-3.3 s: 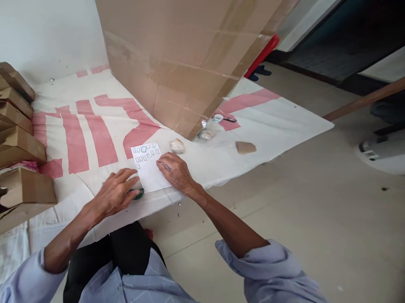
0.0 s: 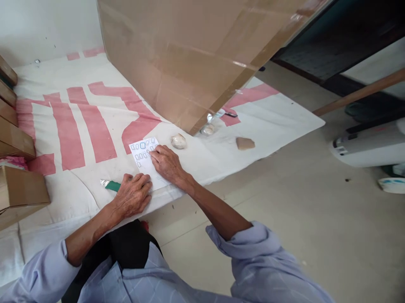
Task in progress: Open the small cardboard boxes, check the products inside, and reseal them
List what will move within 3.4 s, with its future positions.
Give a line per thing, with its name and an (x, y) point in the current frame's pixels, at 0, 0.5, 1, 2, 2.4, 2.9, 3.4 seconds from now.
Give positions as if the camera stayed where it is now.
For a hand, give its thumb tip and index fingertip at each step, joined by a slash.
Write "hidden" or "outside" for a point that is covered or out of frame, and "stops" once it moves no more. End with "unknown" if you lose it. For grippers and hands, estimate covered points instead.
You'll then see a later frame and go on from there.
left hand: (148, 194)/(150, 190) (150, 192)/(152, 189) (150, 190)/(152, 185) (145, 193)/(150, 187) (148, 194)/(149, 191) (69, 215)/(71, 211) unknown
right hand: (151, 155)/(148, 159) (154, 152)/(155, 157) (154, 150)/(154, 156) (155, 151)/(146, 151) (154, 162)/(146, 162) (155, 174)/(151, 174) (154, 175)/(149, 177)

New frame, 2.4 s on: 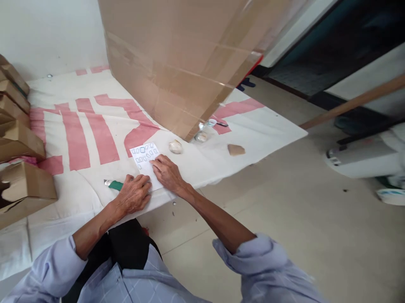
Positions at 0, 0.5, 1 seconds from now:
left hand: (148, 195)/(150, 192) (76, 209)/(78, 206) unknown
right hand: (155, 166)/(147, 166) (155, 177)/(152, 177) (154, 178)/(150, 180)

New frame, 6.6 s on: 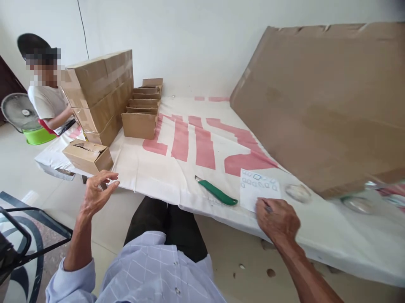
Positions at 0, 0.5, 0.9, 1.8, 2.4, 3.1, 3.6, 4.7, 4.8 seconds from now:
small taped cardboard box: (89, 157) (89, 157) (107, 161) (149, 171) (158, 177) (171, 179) (176, 177) (182, 170) (182, 170)
green utility knife: (216, 192) (216, 192) (215, 186) (223, 184) (225, 189) (225, 189) (225, 189) hidden hidden
thin metal blade: (266, 205) (261, 204) hidden hidden hidden hidden (221, 173) hidden hidden
left hand: (120, 180)/(120, 179) (68, 146)/(59, 148) unknown
right hand: (257, 201)/(254, 205) (250, 197)/(248, 199) (216, 194)/(218, 191) (224, 190)/(225, 185) (186, 183)/(187, 167) (202, 177)/(197, 170) (215, 170)/(209, 168) (188, 167)/(187, 173) (187, 166)/(186, 172)

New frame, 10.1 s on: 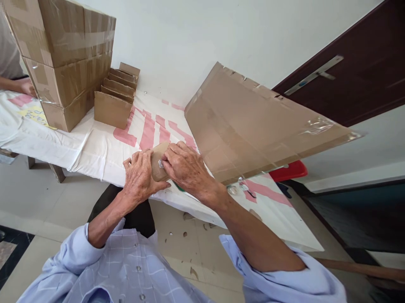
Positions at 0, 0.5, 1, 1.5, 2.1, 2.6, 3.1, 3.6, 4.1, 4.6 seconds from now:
small taped cardboard box: (159, 162) (160, 162) (160, 162) (157, 161) (141, 156) stops
small white label sticker: (161, 163) (161, 163) (162, 163) (161, 162) (180, 174) (175, 192) (176, 194) (173, 195) (171, 195) (167, 192)
left hand: (165, 183)/(157, 154) (167, 182)/(157, 155) (165, 182)/(155, 155) (160, 179)/(152, 153) (120, 163)/(113, 150) (170, 189)/(164, 189) (174, 191)/(165, 193) (171, 191)/(163, 194) (170, 192)/(158, 195) (168, 190)/(157, 195)
right hand: (165, 159)/(163, 163) (165, 158)/(162, 162) (164, 159)/(163, 163) (165, 159)/(166, 164) (176, 171)/(178, 180) (169, 189)/(171, 195) (169, 191)/(171, 196) (167, 192)/(168, 196) (165, 192)/(164, 195) (167, 189)/(161, 196)

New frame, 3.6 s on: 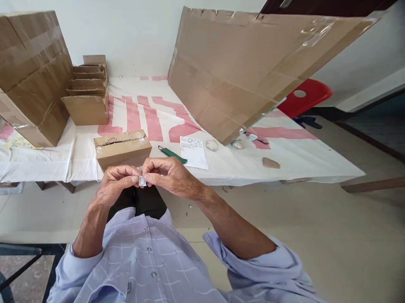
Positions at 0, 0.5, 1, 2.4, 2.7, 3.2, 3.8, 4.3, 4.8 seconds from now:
small white label sticker: (142, 181) (142, 181) (140, 180) (144, 176) (146, 176) (147, 175) (146, 179) (144, 176) (170, 171)
left hand: (142, 178)/(141, 182) (143, 179)/(138, 183) (143, 177)/(138, 184) (144, 173)/(140, 182) (142, 174)/(143, 180) (143, 175)/(145, 180) (145, 176)/(142, 186) (146, 169)/(141, 177) (171, 164)/(164, 173)
right hand: (141, 180)/(146, 183) (140, 179)/(140, 183) (143, 175)/(141, 184) (149, 178)/(147, 181) (145, 178)/(149, 183) (146, 176)/(148, 182) (146, 179)/(145, 177) (141, 177)/(145, 179) (169, 169)/(172, 176)

